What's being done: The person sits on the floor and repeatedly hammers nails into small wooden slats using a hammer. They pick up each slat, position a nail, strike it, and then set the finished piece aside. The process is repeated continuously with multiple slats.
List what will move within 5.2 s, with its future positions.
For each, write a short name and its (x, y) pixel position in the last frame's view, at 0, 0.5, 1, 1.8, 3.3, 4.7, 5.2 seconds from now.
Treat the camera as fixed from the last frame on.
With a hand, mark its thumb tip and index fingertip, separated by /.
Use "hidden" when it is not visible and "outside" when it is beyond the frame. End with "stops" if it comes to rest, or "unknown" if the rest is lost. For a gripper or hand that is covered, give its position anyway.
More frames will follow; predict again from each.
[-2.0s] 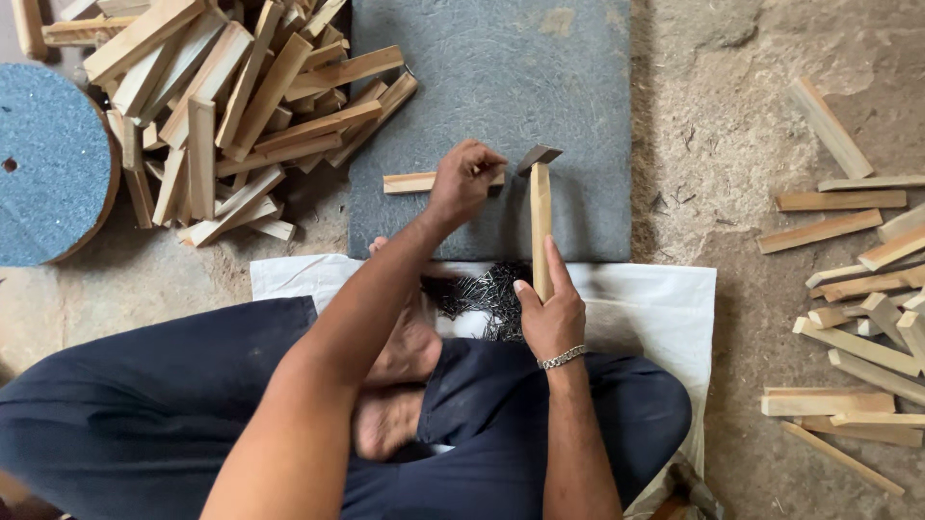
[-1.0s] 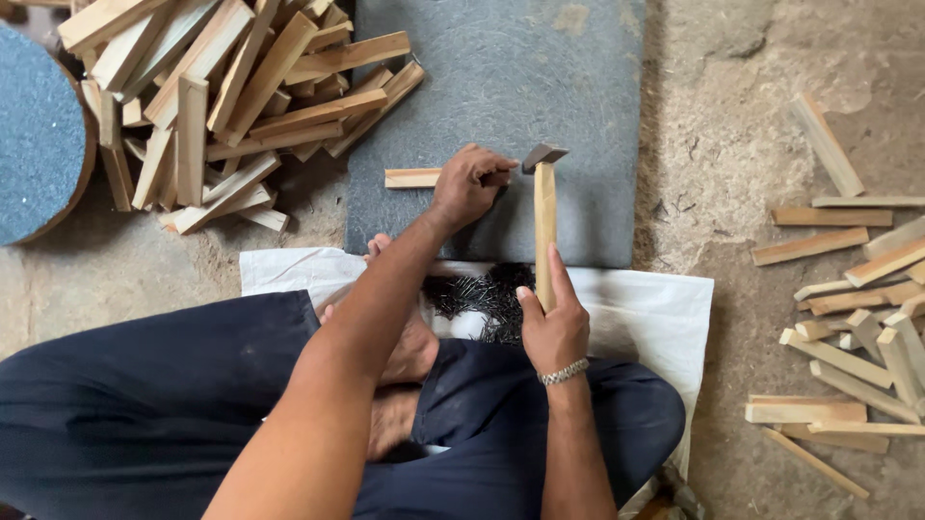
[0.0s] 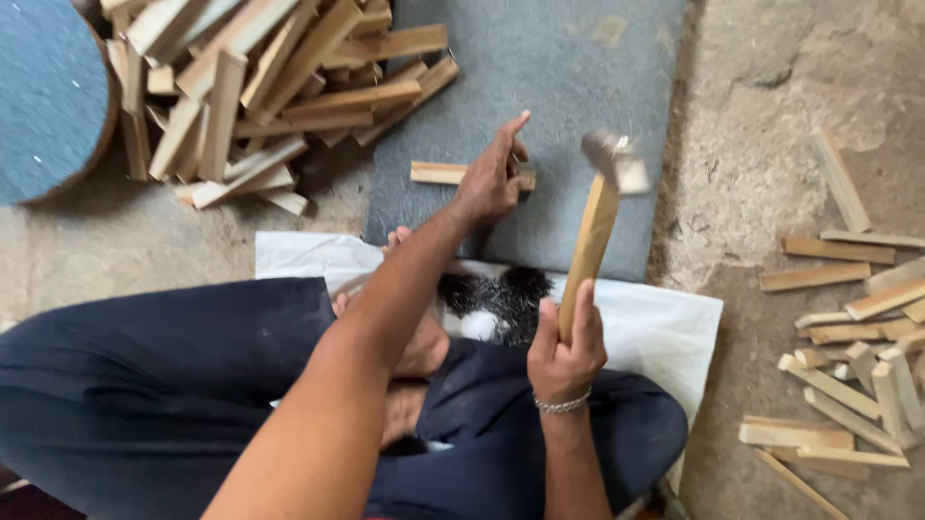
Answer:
wooden-handled hammer: (596, 224) (559, 238) (554, 262) (540, 245) (579, 258) (561, 256) (565, 256)
two-tone wooden slat: (462, 175) (456, 178) (417, 168) hidden (226, 75) stops
orange-grained wooden slat: (796, 436) (796, 436) (796, 436) (817, 457) (474, 200) (468, 199) (462, 202)
left hand: (522, 181)/(523, 110) (523, 181)/(525, 129) (399, 177)/(411, 163) (717, 455)/(741, 446) (413, 189)/(405, 176) (503, 307)/(508, 302) (522, 204)/(528, 200)
right hand: (547, 298)/(590, 273) (525, 299)/(564, 262) (518, 312)/(562, 278) (508, 328)/(538, 277) (540, 320)/(581, 284) (533, 320)/(569, 279) (534, 320)/(571, 278)

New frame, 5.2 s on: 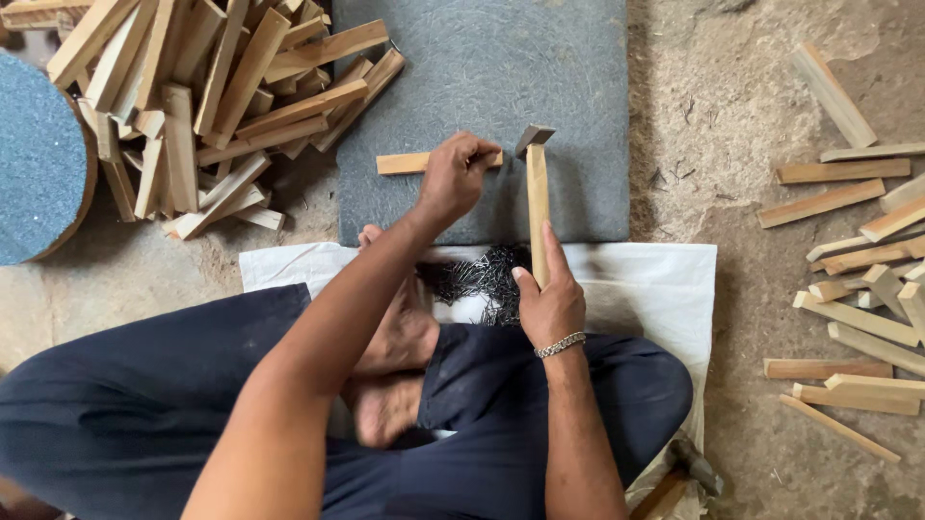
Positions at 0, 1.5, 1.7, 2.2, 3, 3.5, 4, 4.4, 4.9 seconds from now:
orange-grained wooden slat: (431, 162) (427, 156) (429, 156) (433, 157) (482, 126) (431, 173) (430, 158) stops
left hand: (490, 154)/(497, 149) (502, 155)/(488, 94) (502, 156)/(489, 95) (491, 157)/(482, 90) (504, 121)/(479, 98) (433, 180)/(411, 149) (474, 234)/(474, 232) (477, 289)/(474, 282) (479, 262)/(475, 258)

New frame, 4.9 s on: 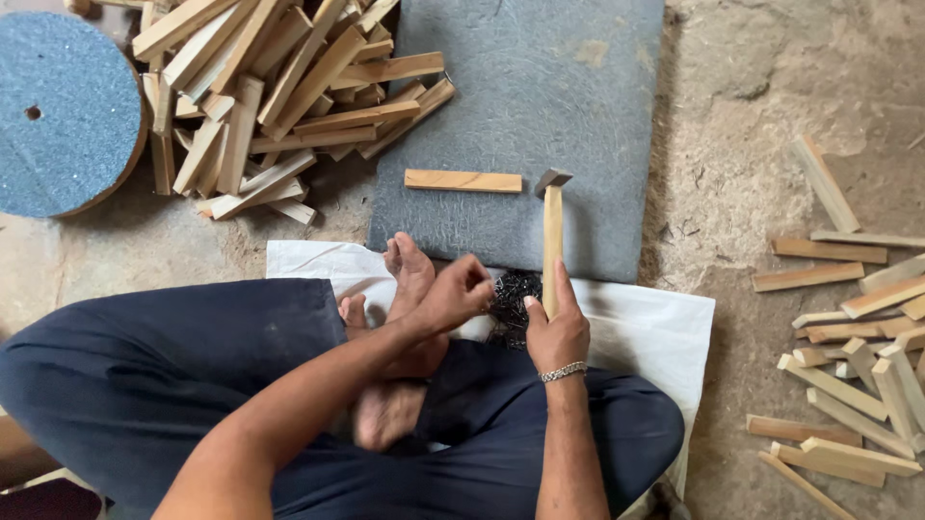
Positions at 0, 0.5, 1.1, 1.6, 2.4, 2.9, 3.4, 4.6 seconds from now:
wooden-handled hammer: (552, 238) (555, 235) (554, 231) (550, 228) (540, 218) (563, 214) (559, 244) (535, 269)
left hand: (492, 284)/(489, 280) (508, 223)/(512, 213) (512, 177)/(520, 166) (512, 179)/(522, 165) (518, 183)/(515, 127) (517, 184)/(511, 124) (504, 180)/(507, 128) (522, 213)/(511, 209)
right hand: (528, 297)/(561, 258) (529, 296)/(562, 253) (529, 298)/(563, 252) (526, 295)/(560, 251) (519, 287)/(551, 246) (530, 281)/(567, 248) (532, 301)/(568, 263) (510, 322)/(539, 293)

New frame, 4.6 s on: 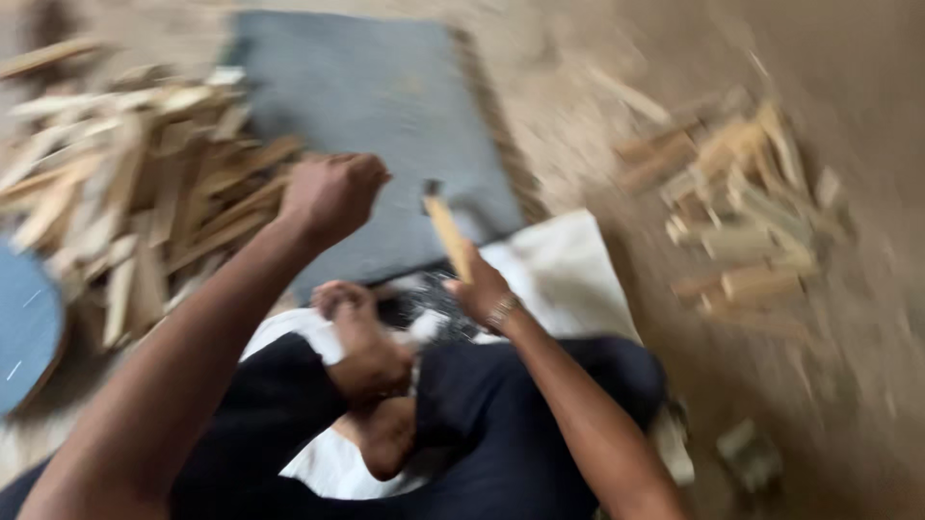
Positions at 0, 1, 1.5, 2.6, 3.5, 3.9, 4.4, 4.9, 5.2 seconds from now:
wooden-handled hammer: (448, 234) (394, 182) (453, 201) (452, 208) (417, 234) (421, 229) (430, 231) stops
pale wooden slat: hidden (650, 61) (431, 105) (338, 221) (318, 221) stops
left hand: (385, 179)/(378, 183) (614, 88)/(607, 107) (396, 164)/(418, 175) (315, 247)/(314, 239) (406, 297)/(406, 296) (407, 298)/(408, 292) (376, 203)/(376, 201) (375, 201)/(376, 190) (373, 201)/(377, 188)
right hand: (455, 287)/(465, 251) (410, 250)/(405, 242) (452, 229)/(450, 226) (454, 215)/(447, 210) (408, 270)/(420, 242) (415, 265)/(424, 244) (421, 261)/(429, 243) (425, 252)/(430, 244) (421, 253)/(428, 242)

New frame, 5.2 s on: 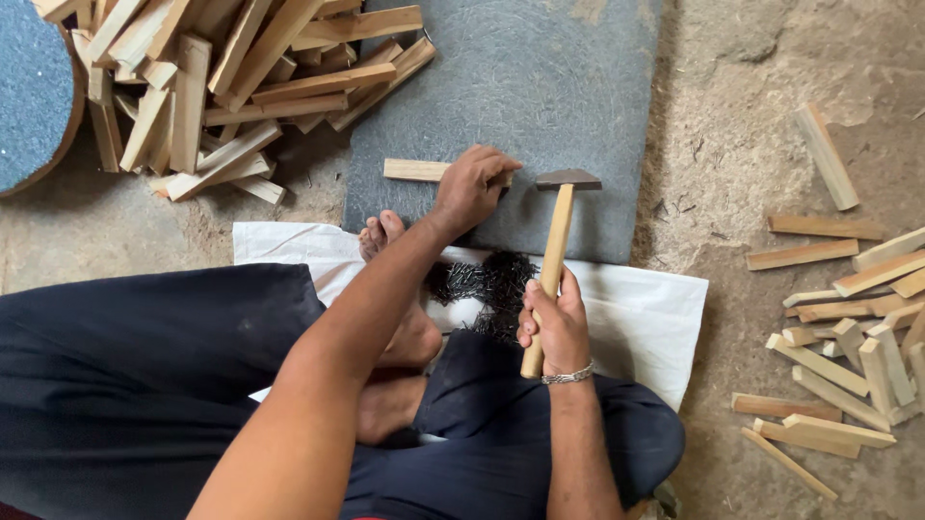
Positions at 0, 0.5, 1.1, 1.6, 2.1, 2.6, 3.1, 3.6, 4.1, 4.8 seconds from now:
wooden-handled hammer: (554, 253) (546, 226) (538, 233) (540, 246) (558, 259) (555, 257) (551, 258) (526, 254) (547, 255) (544, 261)
pale wooden slat: (441, 172) (437, 171) (436, 171) (438, 167) (521, 143) (455, 169) (457, 186) (442, 182) stops
left hand: (502, 176)/(516, 167) (513, 180)/(508, 120) (498, 175)/(499, 114) (496, 176)/(502, 123) (522, 154)/(511, 132) (431, 166)/(421, 152) (444, 183)/(454, 168) (484, 310)/(481, 302) (480, 314)/(463, 302) (476, 289)/(486, 278)
right hand: (529, 281)/(538, 267) (515, 272)/(555, 247) (518, 282)/(556, 257) (516, 289)/(532, 272) (531, 277)/(531, 287) (529, 277)/(533, 287) (524, 280)/(533, 287) (505, 291)/(531, 269) (519, 289)/(531, 278) (517, 291)/(535, 273)

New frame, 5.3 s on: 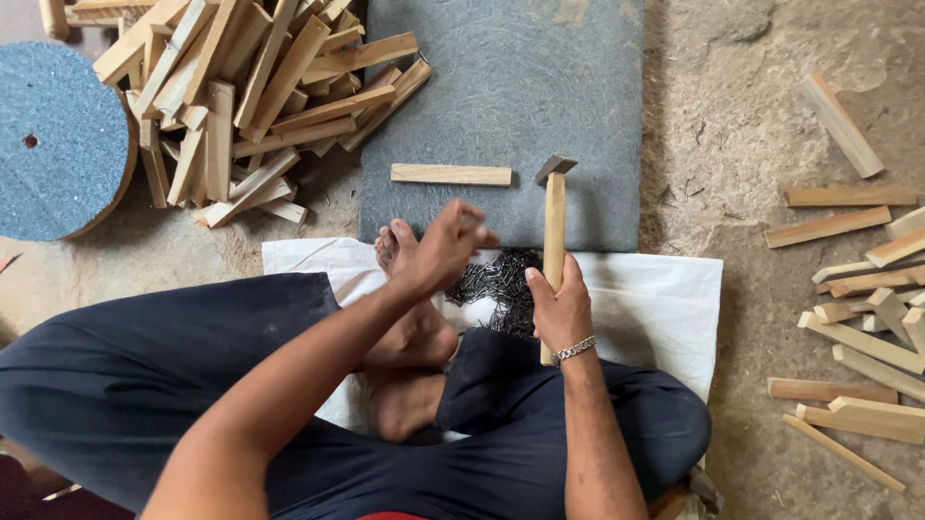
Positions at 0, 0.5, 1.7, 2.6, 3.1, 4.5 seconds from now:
wooden-handled hammer: (554, 238) (554, 237) (538, 220) (544, 234) (555, 247) (512, 239)
reddish-brown wooden slat: (831, 391) (831, 391) (831, 391) (831, 391) (831, 391) (870, 409)
left hand: (481, 226)/(480, 223) (506, 171)/(511, 161) (511, 177)/(504, 122) (501, 179)/(494, 118) (463, 199)/(470, 181) (775, 418)/(792, 403)
right hand: (528, 271)/(548, 254) (529, 269)/(549, 252) (522, 261)/(553, 236) (522, 268)/(546, 260) (532, 274)/(536, 286) (494, 281)/(499, 293)

